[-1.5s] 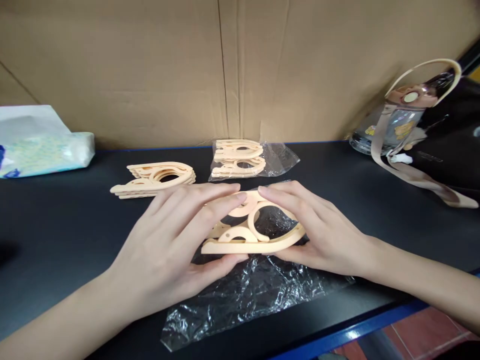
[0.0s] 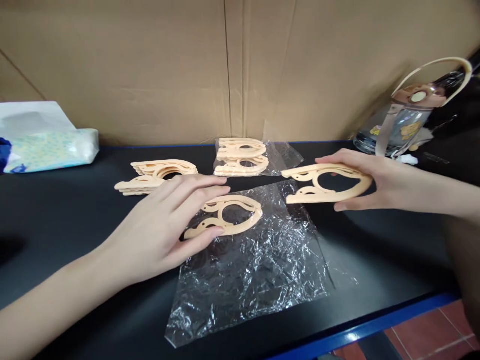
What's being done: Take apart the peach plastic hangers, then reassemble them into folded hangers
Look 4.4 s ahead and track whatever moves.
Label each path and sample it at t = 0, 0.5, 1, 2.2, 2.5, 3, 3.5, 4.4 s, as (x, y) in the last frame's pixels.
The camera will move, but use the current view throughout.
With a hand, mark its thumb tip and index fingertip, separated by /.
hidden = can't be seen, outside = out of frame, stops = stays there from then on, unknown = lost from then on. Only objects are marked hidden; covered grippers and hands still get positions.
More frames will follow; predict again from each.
peach folding hanger: (327, 184) (306, 211) (269, 218) (242, 220) (241, 224) (240, 234) (237, 229) (238, 223)
peach folding hanger: (227, 216) (227, 216) (221, 222) (239, 225) (238, 230) (238, 240) (235, 235) (236, 228)
clear plastic bag: (251, 262) (251, 262) (256, 271) (260, 262) (264, 267) (262, 272) (259, 265) (264, 260)
left hand: (220, 226)/(230, 194) (223, 229)/(229, 195) (229, 247)/(236, 199) (224, 242)/(234, 199) (225, 253)/(237, 203) (223, 259)/(253, 208) (217, 252)/(229, 199) (231, 250)/(243, 210)
right hand: (330, 211)/(312, 169) (315, 237)/(295, 192) (284, 246)/(280, 196) (272, 233)/(268, 192) (272, 232)/(263, 198) (271, 245)/(258, 202) (274, 236)/(260, 201) (272, 229)/(264, 194)

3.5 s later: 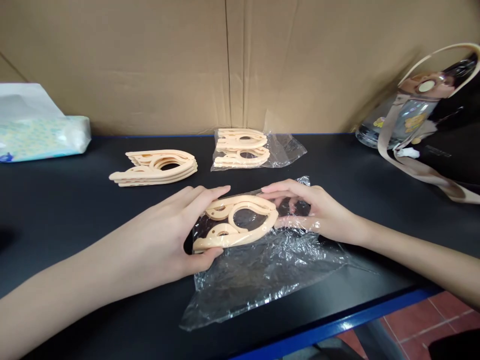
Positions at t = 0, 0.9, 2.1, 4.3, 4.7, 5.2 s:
peach folding hanger: (236, 221) (237, 214) (242, 213) stops
peach folding hanger: (156, 165) (156, 165) (156, 165) (348, 202) (336, 226) (306, 249)
left hand: (217, 244)/(228, 191) (231, 241)/(243, 201) (233, 265)/(248, 222) (229, 247)/(259, 209) (231, 256)/(261, 216) (233, 277)/(259, 215)
right hand: (274, 228)/(260, 192) (272, 221)/(264, 186) (300, 189)/(288, 174) (353, 212)/(334, 171) (351, 236)/(320, 204) (333, 258)/(299, 213)

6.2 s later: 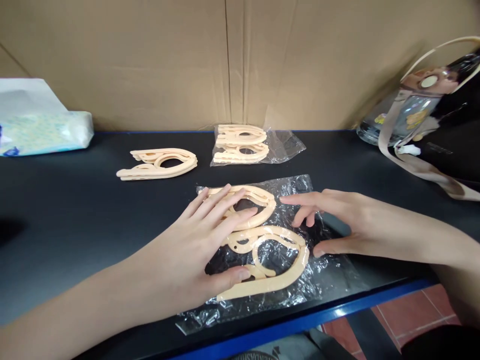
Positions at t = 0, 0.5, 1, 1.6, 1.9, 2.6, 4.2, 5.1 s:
peach folding hanger: (264, 262) (253, 267) (240, 266) (236, 267) stops
peach folding hanger: (159, 162) (159, 162) (159, 162) (159, 162) (174, 166) (246, 187) (297, 254) (265, 261)
left hand: (249, 267)/(260, 209) (226, 318)/(248, 212) unknown
right hand: (309, 249)/(276, 200) (309, 260)/(269, 201) (320, 273)/(270, 207) (308, 204)/(289, 174) (304, 205)/(289, 176) (293, 227)/(289, 178) (321, 261)/(289, 229) (311, 256)/(276, 200)

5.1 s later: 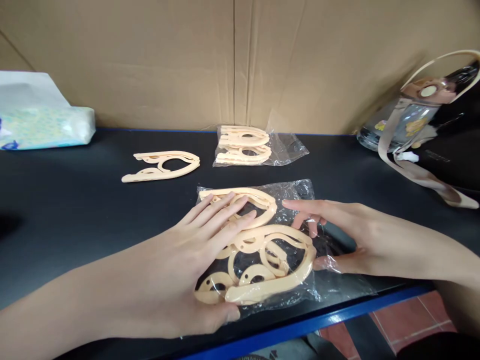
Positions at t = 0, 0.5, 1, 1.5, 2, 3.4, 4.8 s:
peach folding hanger: (269, 263) (254, 270) (245, 267) (241, 265) (238, 274) stops
peach folding hanger: (163, 166) (163, 166) (163, 166) (163, 166) (163, 166) (272, 221) (324, 232)
left hand: (235, 306)/(259, 212) (233, 314)/(261, 215) (237, 315)/(270, 215) (239, 330)/(262, 212) (181, 177)/(169, 142) (259, 251)/(274, 180) (231, 210)/(238, 183)
right hand: (313, 259)/(280, 203) (308, 265)/(269, 218) (290, 284)/(259, 223) (288, 281)/(261, 215) (315, 195)/(300, 169) (287, 251)/(285, 201) (336, 261)/(301, 195)

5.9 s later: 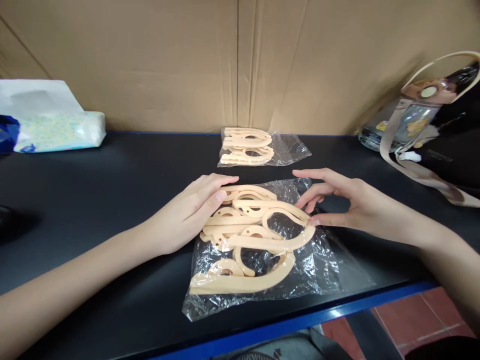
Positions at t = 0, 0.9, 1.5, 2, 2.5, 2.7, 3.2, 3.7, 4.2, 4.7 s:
peach folding hanger: (244, 197) hidden hidden hidden hidden hidden hidden hidden (261, 197) (257, 196)
peach folding hanger: (241, 268) (241, 268) (241, 268) (241, 268) (241, 268) (241, 268) (241, 268) (241, 267) (241, 267) (233, 262)
peach folding hanger: (261, 225) (251, 230) (249, 225) (247, 223) (246, 224) (246, 224) (253, 222) (253, 222) (260, 225) (255, 222)
clear plastic bag: (263, 248) (261, 248) (261, 248) (260, 248) (260, 248) (260, 248) (266, 246) (266, 246) (273, 248) (262, 242)
left hand: (227, 190)/(238, 180) (239, 277)/(256, 191) (238, 260)/(257, 196) (238, 262)/(257, 196) (241, 257)/(259, 197) (245, 262)/(264, 200) (272, 263)/(285, 212) (307, 289)/(307, 230) (320, 319)/(333, 292) (318, 305)/(312, 293)
right hand: (308, 221)/(290, 175) (293, 251)/(282, 175) (281, 253)/(272, 182) (280, 246)/(272, 192) (279, 244)/(270, 188) (277, 244)/(269, 183) (318, 187)/(303, 166) (321, 191)/(317, 191) (305, 175)/(308, 181) (280, 180)/(277, 182)

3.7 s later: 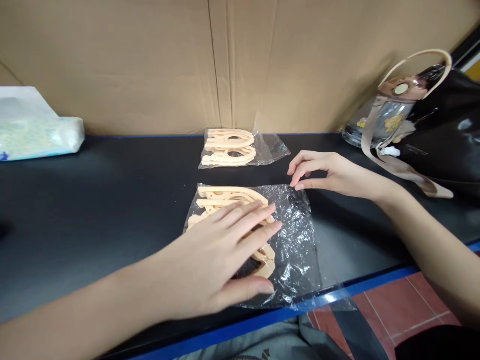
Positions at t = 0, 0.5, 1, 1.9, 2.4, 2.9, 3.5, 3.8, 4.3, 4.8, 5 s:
peach folding hanger: (220, 270) (219, 269) (212, 265) (200, 259) (180, 245) hidden hidden hidden hidden hidden hidden
peach folding hanger: (225, 219) (231, 226) (229, 224) (222, 218) (214, 209) (164, 112) hidden hidden hidden hidden hidden
clear plastic bag: (247, 250) (243, 249) (234, 244) (222, 240) (212, 224) (136, 88) (230, 138) (227, 140) (227, 145) stops
left hand: (273, 287)/(279, 229) (285, 316)/(301, 289) (274, 303)/(277, 292) (250, 290)/(268, 254) (236, 248)/(253, 233) (88, 1)/(123, 30) (244, 144)/(248, 142) (240, 149)/(246, 144) (263, 171)/(251, 141) (265, 203)/(253, 163) (252, 212)/(244, 176)
right hand: (295, 190)/(293, 190) (279, 175)/(282, 181) (258, 180)/(256, 183) (240, 211)/(250, 199) (283, 135)/(272, 141) (242, 153)/(236, 143) (249, 151)/(243, 155) (261, 121)/(249, 116) (234, 128)/(227, 122) (231, 130)/(227, 122) (230, 129)/(226, 109)

